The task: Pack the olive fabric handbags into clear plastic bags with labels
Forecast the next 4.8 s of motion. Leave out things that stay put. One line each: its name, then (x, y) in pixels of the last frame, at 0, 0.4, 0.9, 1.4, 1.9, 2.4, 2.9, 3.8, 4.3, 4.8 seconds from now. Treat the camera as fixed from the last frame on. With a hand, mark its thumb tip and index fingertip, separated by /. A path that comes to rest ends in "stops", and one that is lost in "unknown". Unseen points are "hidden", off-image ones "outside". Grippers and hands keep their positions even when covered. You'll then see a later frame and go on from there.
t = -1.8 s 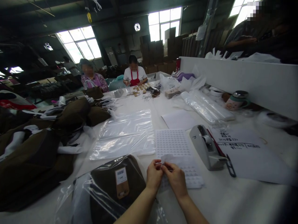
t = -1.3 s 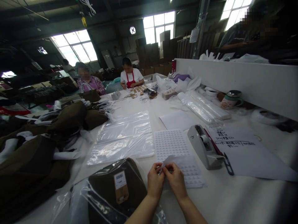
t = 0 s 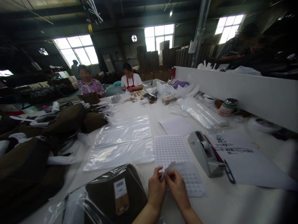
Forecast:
sheet of small labels: (184, 179) (184, 179) (184, 178) (182, 181) (181, 180) (179, 181) (181, 179) (176, 178) stops
small white sticker: hidden hidden hidden hidden hidden hidden (159, 173) (161, 171) (110, 213) outside
olive handbag in clear plastic bag: (112, 198) (112, 198) (112, 198) (112, 198) (112, 198) (112, 198) (112, 198) (112, 198) (112, 198) (113, 220)
left hand: (165, 177)/(164, 169) (164, 177)/(163, 168) (164, 174)/(163, 168) (162, 175)/(160, 166) (162, 176)/(160, 164) (161, 175)/(159, 163) (160, 173)/(158, 164) (147, 174)/(161, 173) (85, 215)/(113, 210) unknown
right hand: (166, 173)/(167, 177) (166, 173)/(165, 172) (167, 171)/(165, 172) (163, 172)/(160, 173) (165, 171)/(163, 174) (163, 170)/(161, 172) (162, 172)/(162, 169) (165, 175)/(163, 173) (129, 198)/(130, 193) outside

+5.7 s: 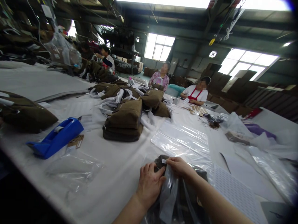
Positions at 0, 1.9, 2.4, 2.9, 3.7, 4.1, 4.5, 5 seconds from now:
olive handbag in clear plastic bag: (179, 193) hidden (173, 186) (189, 200) (191, 199) (182, 195) (179, 179) (175, 169)

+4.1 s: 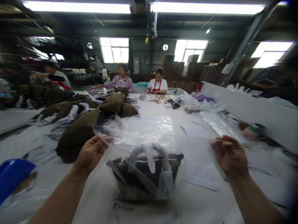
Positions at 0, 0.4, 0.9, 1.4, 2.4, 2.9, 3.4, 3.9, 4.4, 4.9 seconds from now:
olive handbag in clear plastic bag: (145, 174) (144, 163) (146, 159) (146, 165) (147, 163) (147, 162) (148, 161) (148, 161) (148, 163) (147, 164)
left hand: (104, 139)/(106, 138) (110, 119)/(112, 122) (119, 188)/(121, 197) (111, 215)/(112, 217) (146, 176)/(144, 168) unknown
right hand: (225, 145)/(222, 136) (197, 117)/(198, 121) (191, 175)/(192, 185) outside (190, 223)/(185, 221) unknown

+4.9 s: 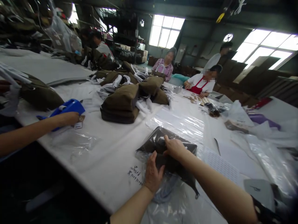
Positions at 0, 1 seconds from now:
olive handbag in clear plastic bag: (170, 156) (175, 171)
left hand: (161, 165)/(156, 154) (137, 196)/(139, 203)
right hand: (165, 153)/(165, 140) (198, 205)/(201, 201)

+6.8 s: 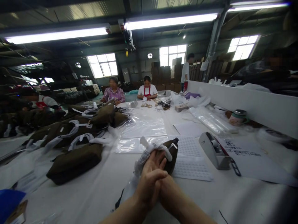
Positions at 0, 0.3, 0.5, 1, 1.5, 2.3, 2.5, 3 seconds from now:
olive handbag with wrapped handles: (158, 167) (157, 191) (156, 205) outside outside outside outside (154, 210)
right hand: (165, 169)/(164, 162) (221, 183)/(208, 157) outside/(188, 199) outside/(156, 223) (171, 205)/(163, 194) (181, 218)/(186, 206) (175, 213)/(177, 203) (173, 205)/(174, 175)

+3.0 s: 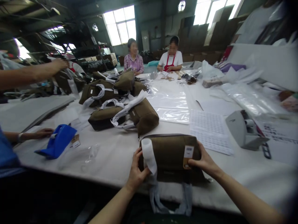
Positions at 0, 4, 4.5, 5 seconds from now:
empty clear plastic bag: (169, 100) (163, 98) (162, 95) (161, 93)
left hand: (149, 163)/(144, 149) (143, 97)/(141, 96) (147, 89)/(146, 89) (163, 106)/(167, 104)

